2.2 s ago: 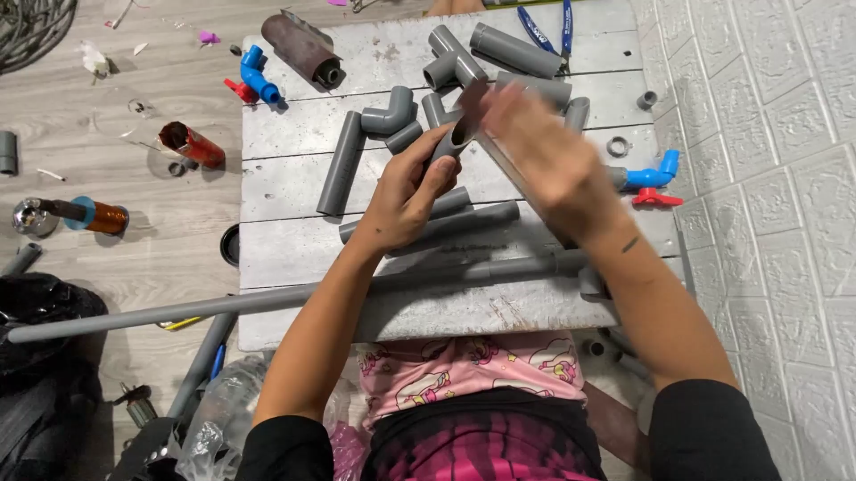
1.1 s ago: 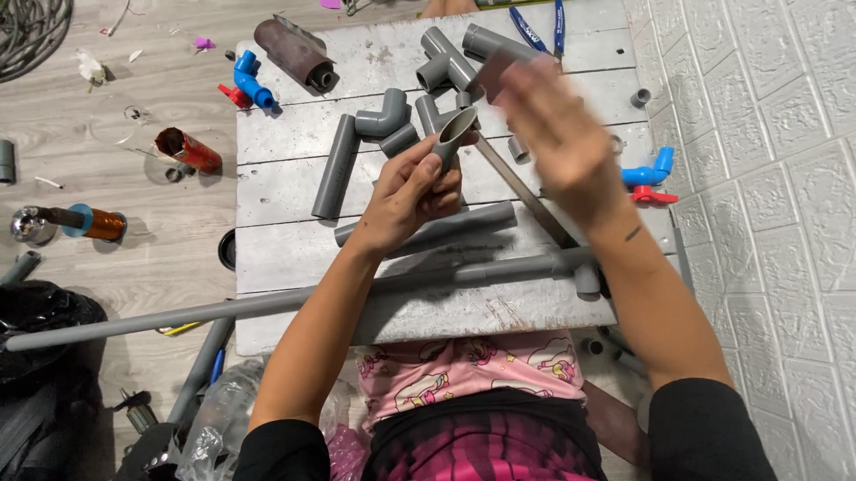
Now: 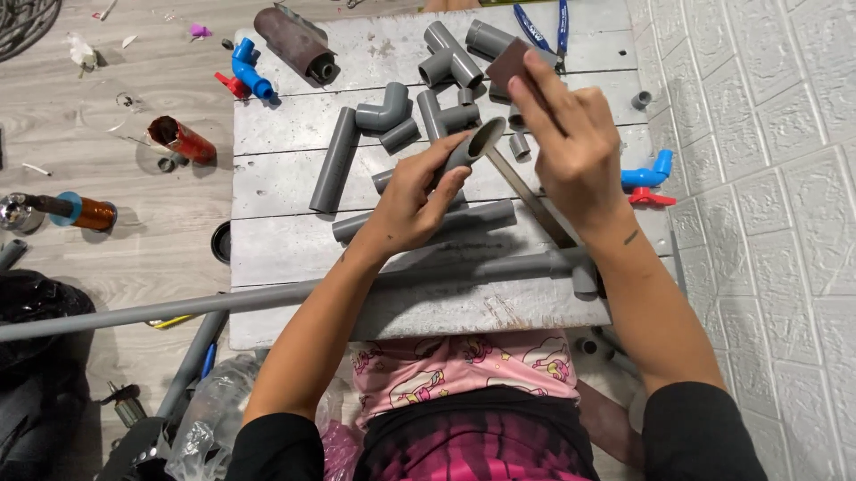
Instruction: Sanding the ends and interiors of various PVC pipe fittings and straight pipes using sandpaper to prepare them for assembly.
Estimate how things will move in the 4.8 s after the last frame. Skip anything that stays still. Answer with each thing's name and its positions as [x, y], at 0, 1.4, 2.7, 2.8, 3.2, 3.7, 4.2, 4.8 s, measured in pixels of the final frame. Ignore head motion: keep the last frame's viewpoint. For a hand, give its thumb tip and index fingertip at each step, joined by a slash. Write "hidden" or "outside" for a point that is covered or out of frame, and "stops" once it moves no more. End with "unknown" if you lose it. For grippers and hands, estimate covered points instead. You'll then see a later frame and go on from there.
short gray PVC pipe with angled cut end: [468, 150] [447, 125] [438, 137] [438, 138] [436, 157] [439, 157] [456, 146] [439, 148]
flat maroon sandpaper block: [511, 68] [458, 113] [460, 94] [463, 95] [445, 126] [446, 128] [482, 95] [459, 126]
left hand: [467, 172]/[481, 136] [447, 155]/[440, 87] [430, 155]/[449, 108] [432, 155]/[453, 106] [430, 155]/[460, 139] [432, 158]/[456, 120] [444, 162]/[469, 122] [428, 160]/[463, 115]
right hand: [532, 102]/[511, 81] [471, 186]/[465, 102] [485, 149]/[456, 101] [474, 147]/[459, 103] [472, 160]/[442, 140] [482, 158]/[445, 141] [515, 123]/[486, 94] [471, 157]/[456, 151]

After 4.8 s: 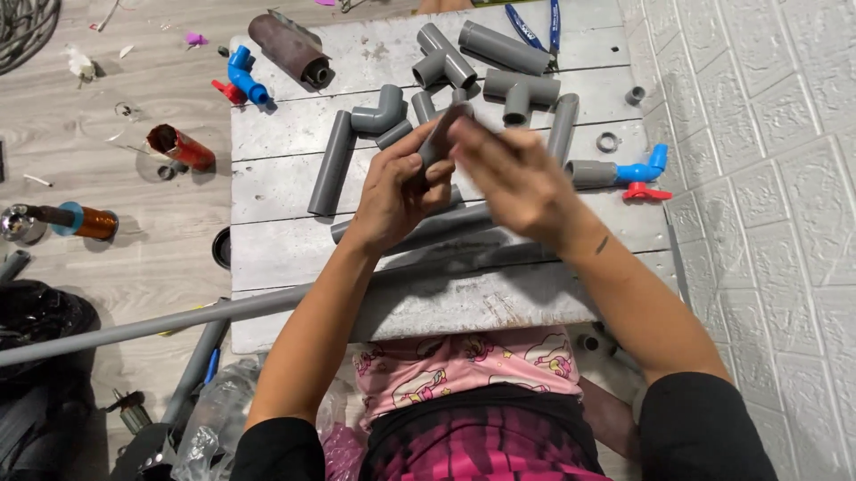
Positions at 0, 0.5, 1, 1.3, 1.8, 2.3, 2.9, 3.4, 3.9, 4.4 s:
short gray PVC pipe with angled cut end: [432, 150] [430, 144] [433, 160] [428, 162] [432, 159] [432, 158] [453, 149] [453, 143] [442, 147] [446, 150]
flat maroon sandpaper block: [452, 128] [528, 70] [460, 126] [453, 136] [481, 93] [486, 117] [493, 102] [478, 120] [467, 109] [478, 90]
left hand: [422, 163]/[455, 117] [410, 164]/[445, 116] [414, 167]/[459, 119] [411, 168]/[457, 121] [407, 170]/[457, 126] [407, 170]/[456, 128] [456, 172]/[460, 124] [460, 168]/[458, 115] [446, 174]/[450, 123] [447, 171]/[458, 124]
right hand: [464, 159]/[450, 153] [525, 134]/[510, 94] [484, 154]/[457, 146] [477, 170]/[451, 156] [504, 137]/[479, 107] [502, 167]/[484, 130] [519, 140]/[480, 111] [501, 159]/[467, 148] [496, 146]/[465, 127] [503, 130]/[475, 104]

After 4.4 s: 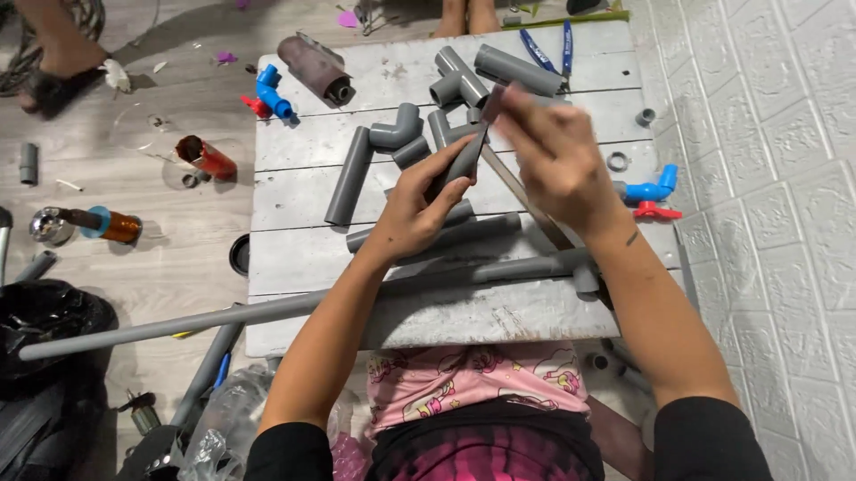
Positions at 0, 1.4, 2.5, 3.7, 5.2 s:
short gray PVC pipe with angled cut end: [463, 162] [449, 170] [439, 156] [439, 160] [450, 157]
flat maroon sandpaper block: [495, 106] [456, 144] [471, 123] [458, 126] [475, 128]
left hand: [463, 182]/[475, 137] [443, 180]/[473, 150] [435, 168]/[455, 122] [438, 174]/[455, 139] [447, 173]/[464, 137]
right hand: [519, 143]/[492, 118] [492, 173]/[458, 150] [496, 161]/[470, 132] [491, 159]/[467, 129] [510, 169]/[478, 128]

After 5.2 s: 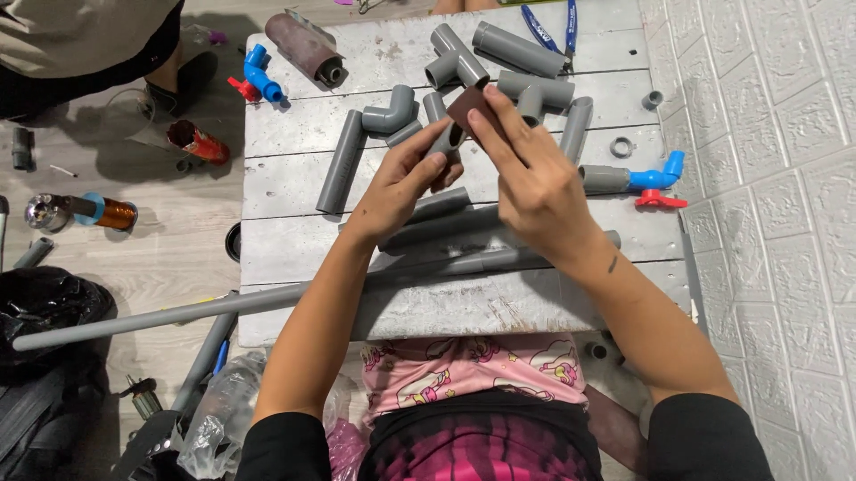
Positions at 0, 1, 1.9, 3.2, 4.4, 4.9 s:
flat maroon sandpaper block: [471, 111] [484, 144] [518, 135] [493, 145] [491, 139] [501, 133]
right hand: [508, 155]/[474, 112] [491, 162]/[470, 128] [531, 146]/[504, 129] [499, 156]/[476, 121] [492, 152]/[474, 111] [505, 140]/[485, 107]

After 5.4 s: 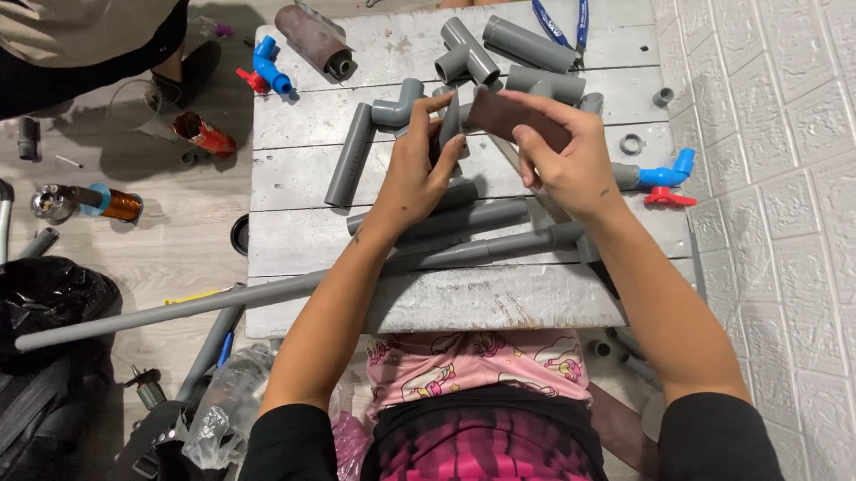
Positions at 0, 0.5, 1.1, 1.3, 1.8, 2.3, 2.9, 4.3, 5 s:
short gray PVC pipe with angled cut end: [449, 126] [450, 122] [455, 133] [451, 139] [444, 143] [445, 131] [451, 124] [454, 126] [485, 153]
flat maroon sandpaper block: [515, 120] [516, 104] [473, 104] [461, 110] [454, 115] [460, 113] [499, 68] [523, 56] [510, 139]
left hand: [458, 133]/[456, 96] [460, 137]/[458, 97] [460, 136]/[476, 102] [462, 142]/[475, 104] [459, 143]/[474, 144] [448, 140]/[463, 109] [446, 146]/[460, 102] [454, 147]/[467, 101] [499, 158]/[505, 108]
right hand: [521, 130]/[504, 94] [517, 130]/[504, 79] [501, 139]/[467, 111] [496, 146]/[451, 113] [493, 144]/[449, 123] [494, 140]/[456, 122] [532, 95]/[499, 76] [535, 85]/[507, 63] [526, 159]/[503, 132]

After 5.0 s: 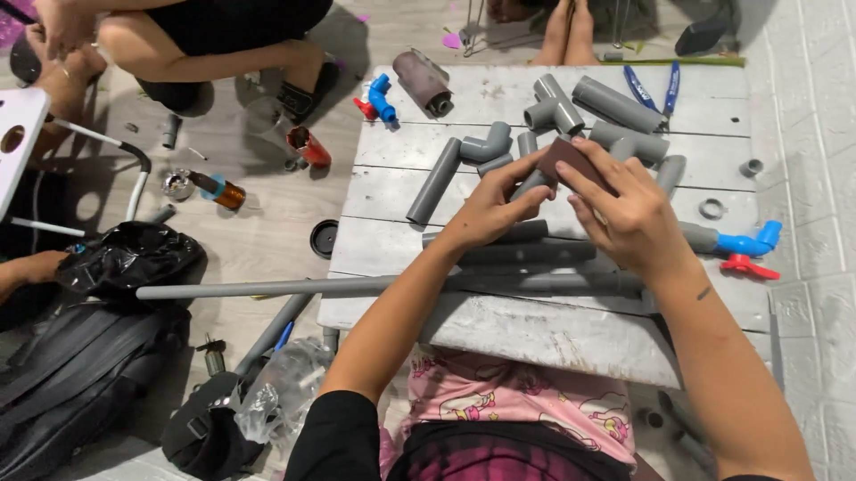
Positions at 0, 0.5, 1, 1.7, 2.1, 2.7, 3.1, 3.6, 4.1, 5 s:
short gray PVC pipe with angled cut end: [532, 183] [503, 171] [496, 173] [487, 180] [508, 183] [546, 260] [530, 231] [516, 206] [520, 196] [527, 174]
flat maroon sandpaper block: [571, 164] [563, 155] [552, 154] [529, 170] [607, 124] [568, 187] [604, 210] [604, 210] [604, 210] [574, 185]
left hand: [546, 189]/[556, 145] [503, 184]/[521, 143] [491, 188]/[513, 147] [491, 186]/[515, 149] [499, 199]/[528, 163] [521, 266]/[556, 251] [548, 207]/[555, 187] [780, 425]/outside [612, 193]/[620, 172] [509, 184]/[533, 161]
right hand: [574, 191]/[555, 164] [549, 181]/[541, 142] [534, 173]/[520, 140] [517, 189]/[501, 160] [581, 150]/[578, 111] [563, 207]/[575, 174] [677, 136]/[660, 102] [818, 311]/[765, 262] outside [576, 210]/[578, 176]

